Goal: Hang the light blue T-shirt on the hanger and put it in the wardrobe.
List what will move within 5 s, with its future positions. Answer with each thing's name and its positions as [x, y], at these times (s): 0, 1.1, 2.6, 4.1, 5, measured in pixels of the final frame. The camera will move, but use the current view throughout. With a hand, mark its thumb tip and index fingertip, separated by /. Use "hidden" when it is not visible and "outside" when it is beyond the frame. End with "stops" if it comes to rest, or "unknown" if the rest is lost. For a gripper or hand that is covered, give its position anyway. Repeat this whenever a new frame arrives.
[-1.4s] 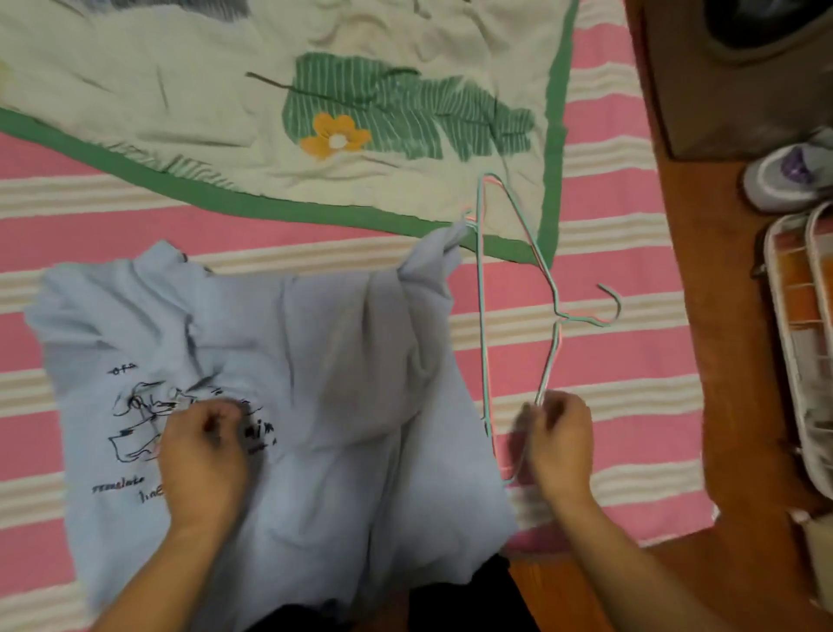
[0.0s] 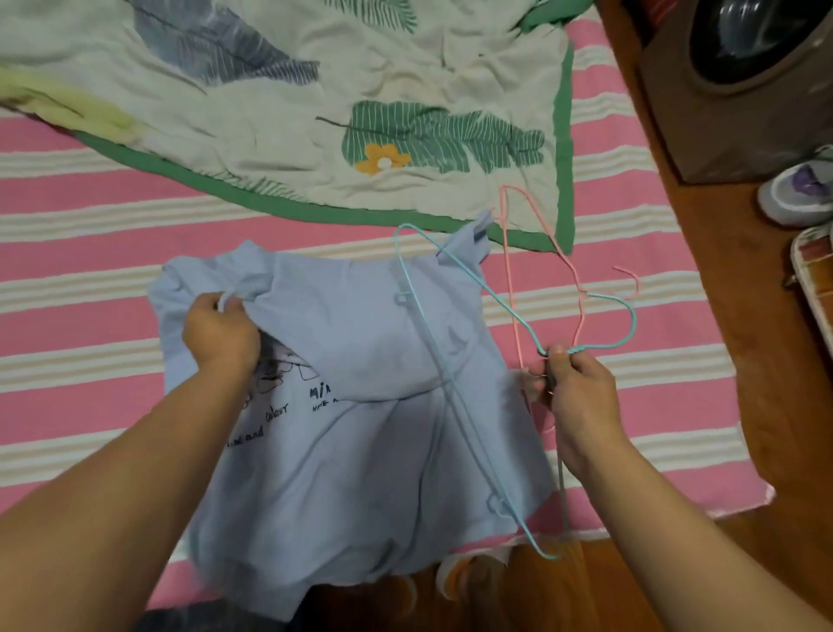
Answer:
light blue printed T-shirt: [358, 410] [393, 451] hidden hidden hidden
pink hanger: [553, 293] outside hidden hidden hidden
light turquoise hanger: [501, 365] [602, 295] hidden hidden hidden
left hand: [225, 300]/[232, 303] [181, 201]/[198, 252] unknown
right hand: [553, 347]/[541, 363] outside unknown

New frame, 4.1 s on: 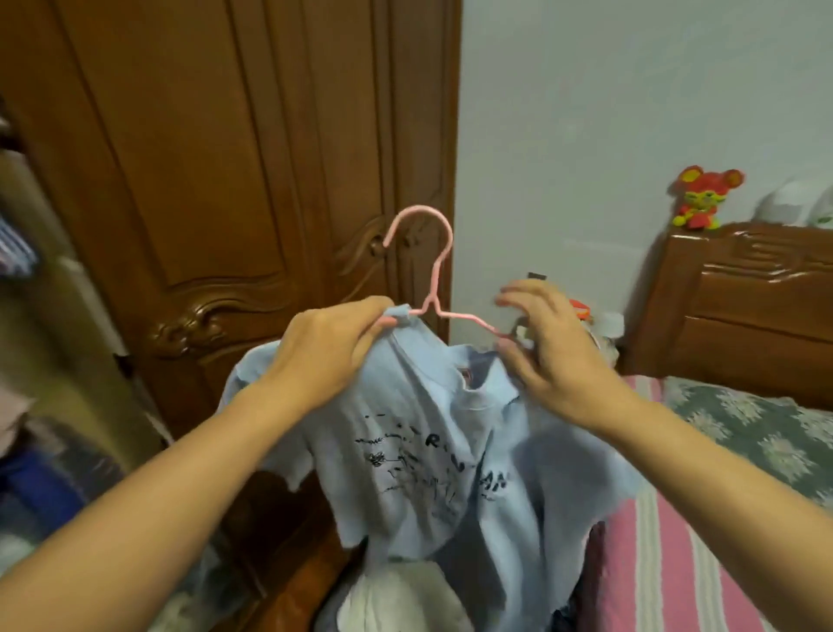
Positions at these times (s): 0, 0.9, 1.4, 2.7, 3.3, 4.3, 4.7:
light blue printed T-shirt: [449, 463] [295, 524] [287, 510] outside outside outside outside
pink hanger: [433, 309] [270, 320] [182, 327] outside outside outside outside
left hand: [391, 315]/[395, 309] [196, 355]/[188, 368] [111, 357]/[118, 360] outside outside outside outside
right hand: [507, 339]/[500, 325] [411, 339]/[404, 352] [346, 383]/[329, 318] outside outside outside outside

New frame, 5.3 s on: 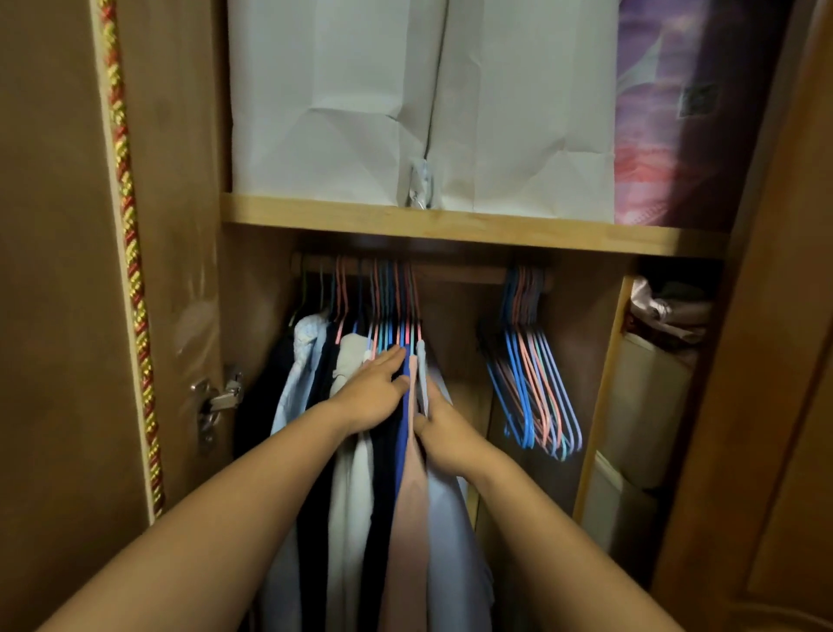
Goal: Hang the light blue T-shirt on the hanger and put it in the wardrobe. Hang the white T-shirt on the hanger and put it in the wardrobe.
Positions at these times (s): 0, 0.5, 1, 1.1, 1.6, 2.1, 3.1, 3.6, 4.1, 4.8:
light blue printed T-shirt: [449, 534] outside hidden hidden hidden hidden hidden hidden hidden hidden
left hand: [404, 375]/[400, 347] outside unknown
right hand: [408, 411]/[409, 367] outside unknown

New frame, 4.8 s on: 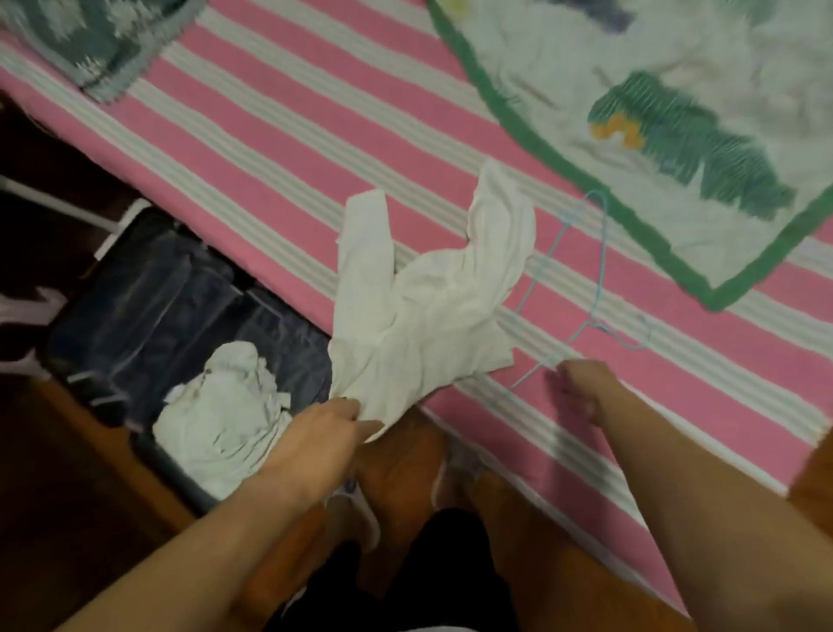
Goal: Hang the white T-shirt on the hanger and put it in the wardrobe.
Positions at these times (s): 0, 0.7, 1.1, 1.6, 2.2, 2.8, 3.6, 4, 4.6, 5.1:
light turquoise hanger: [575, 306] [559, 284] [500, 333] [601, 122] outside [749, 79] outside outside outside outside
plain white T-shirt: [423, 319] [428, 300] [416, 308] [510, 419] [614, 320] [436, 324] [389, 442] [242, 372] [170, 365] outside
left hand: [337, 480]/[367, 452] [347, 423]/[378, 392] [443, 465]/[487, 412] [574, 309]/[597, 245] [389, 114]/[486, 139] [259, 123]/[304, 28] unknown
right hand: [563, 380]/[557, 379] [560, 298]/[550, 286] [434, 344]/[435, 336] [692, 346]/[615, 280] unknown

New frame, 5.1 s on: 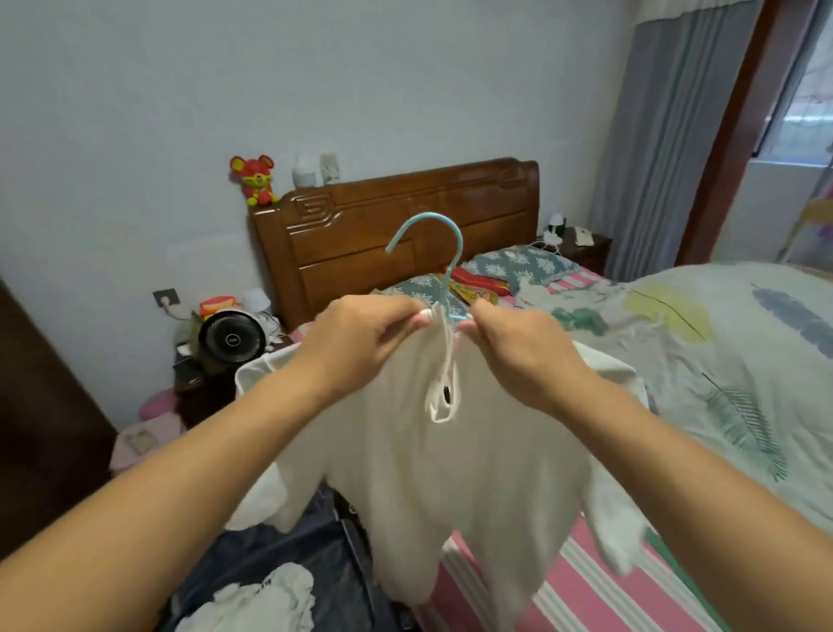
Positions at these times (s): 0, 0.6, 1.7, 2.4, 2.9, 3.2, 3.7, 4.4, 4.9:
light turquoise hanger: [444, 300] [114, 275] outside hidden hidden hidden hidden hidden hidden
plain white T-shirt: [442, 463] [238, 454] outside outside outside outside hidden hidden hidden
left hand: [424, 313]/[423, 312] [39, 321]/[34, 339] unknown
right hand: [461, 322]/[490, 334] [278, 272]/[294, 290] outside outside outside unknown

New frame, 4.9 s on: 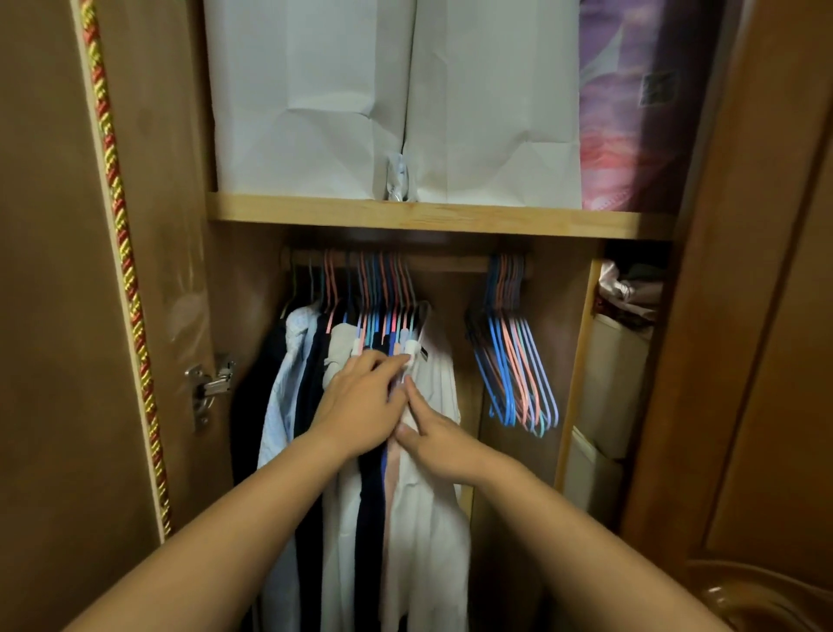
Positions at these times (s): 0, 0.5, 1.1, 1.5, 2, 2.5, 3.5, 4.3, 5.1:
bright blue hanger: [497, 358] [498, 340] [488, 356] outside hidden hidden hidden hidden hidden
left hand: [404, 380]/[410, 346] [430, 423]/[437, 379] [427, 387]/[433, 364] outside/[610, 586] outside outside outside unknown
right hand: [397, 422]/[399, 377] [530, 407]/[530, 392] [518, 386]/[524, 390] outside unknown

